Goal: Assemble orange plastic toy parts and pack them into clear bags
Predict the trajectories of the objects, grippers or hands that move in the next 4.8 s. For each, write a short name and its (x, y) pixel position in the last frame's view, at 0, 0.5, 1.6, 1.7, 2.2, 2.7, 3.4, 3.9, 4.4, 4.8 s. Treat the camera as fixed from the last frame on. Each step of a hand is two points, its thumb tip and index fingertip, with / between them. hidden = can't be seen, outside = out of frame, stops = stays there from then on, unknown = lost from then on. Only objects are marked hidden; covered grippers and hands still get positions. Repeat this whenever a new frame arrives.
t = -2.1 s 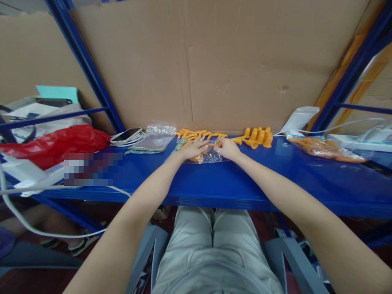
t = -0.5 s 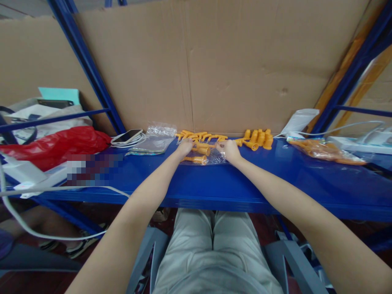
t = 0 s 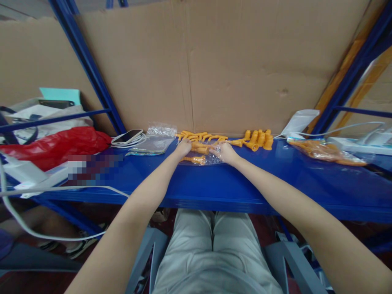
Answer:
left hand: (189, 142)/(193, 144) (191, 142)/(195, 142) (201, 145)/(201, 140) (200, 146)/(201, 140) (201, 147)/(202, 141) (203, 147)/(204, 149) (202, 146)/(202, 149) stops

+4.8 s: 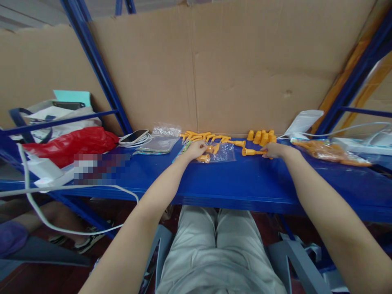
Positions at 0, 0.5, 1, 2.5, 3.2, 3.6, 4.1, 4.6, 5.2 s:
orange toy trumpet: (254, 153) (253, 156) hidden (230, 144) (239, 141) (238, 144) (231, 147) (220, 149) (214, 150)
left hand: (206, 146)/(204, 150) (205, 146)/(204, 151) (205, 146)/(204, 151) (205, 144)/(206, 148) (220, 147)/(228, 150) (221, 142)/(224, 144) (220, 140)/(224, 140) (224, 144)/(226, 143) (224, 141)/(225, 144)

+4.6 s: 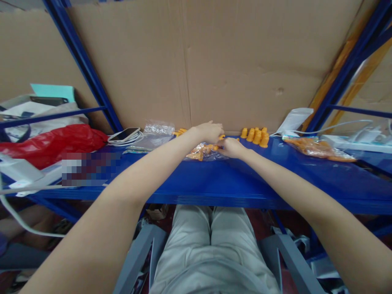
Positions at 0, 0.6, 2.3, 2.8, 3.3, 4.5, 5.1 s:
left hand: (217, 142)/(220, 141) (218, 139)/(218, 142) (218, 147)/(218, 149) (204, 135)/(210, 127) (202, 139)/(201, 131) (201, 138)/(203, 138) (200, 139)/(203, 140)

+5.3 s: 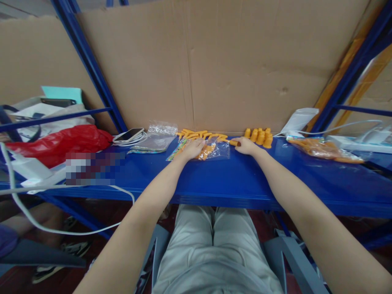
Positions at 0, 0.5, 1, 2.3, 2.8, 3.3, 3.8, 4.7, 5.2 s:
orange toy trumpet: (233, 143) (233, 143) (236, 151) (243, 147) (229, 147) (219, 147) (216, 150) (210, 151) (210, 151)
left hand: (203, 140)/(206, 140) (203, 139)/(206, 140) (204, 139)/(206, 142) (204, 140)/(206, 141) (204, 140)/(206, 142) (203, 143)/(205, 149) (203, 138)/(205, 144) (202, 138)/(206, 142) (205, 141)/(207, 145)
right hand: (236, 147)/(230, 140) (229, 152)/(230, 151) (229, 152)/(235, 156) (243, 148)/(240, 143) (235, 150)/(231, 150) (223, 147)/(220, 147) (218, 149)/(216, 151) (212, 152)/(213, 156) (210, 151)/(212, 155)

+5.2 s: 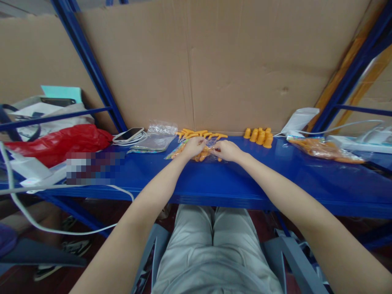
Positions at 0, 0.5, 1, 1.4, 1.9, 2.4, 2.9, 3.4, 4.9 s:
left hand: (205, 140)/(208, 145) (204, 141)/(205, 146) (204, 139)/(203, 146) (205, 138)/(206, 144) (202, 137)/(203, 142) (204, 138)/(204, 143) (184, 136)/(181, 132) (181, 146)/(176, 144) unknown
right hand: (210, 150)/(212, 155) (217, 162)/(212, 154) (214, 159)/(212, 155) (209, 157)/(208, 155) (212, 158)/(201, 149) (215, 153)/(200, 151) (214, 153)/(201, 150) (214, 153)/(202, 150) (216, 147)/(212, 140)

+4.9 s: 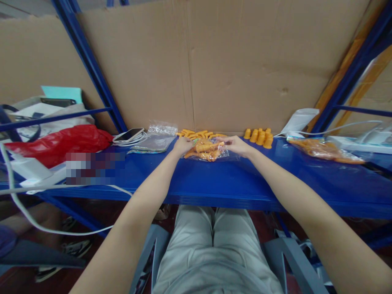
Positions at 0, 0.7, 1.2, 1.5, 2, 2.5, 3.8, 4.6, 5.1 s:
clear plastic bag with colorful header: (204, 149) (204, 149) (203, 150) (202, 150) (202, 150) (206, 150) (213, 156) (214, 158) (221, 159)
right hand: (216, 147)/(212, 140) (217, 148)/(211, 144) (212, 157)/(208, 151) (211, 153)/(206, 149) (211, 153)/(206, 153) (227, 137)/(223, 140) (231, 137)/(236, 137) (225, 139)/(225, 145) (230, 138)/(232, 141)

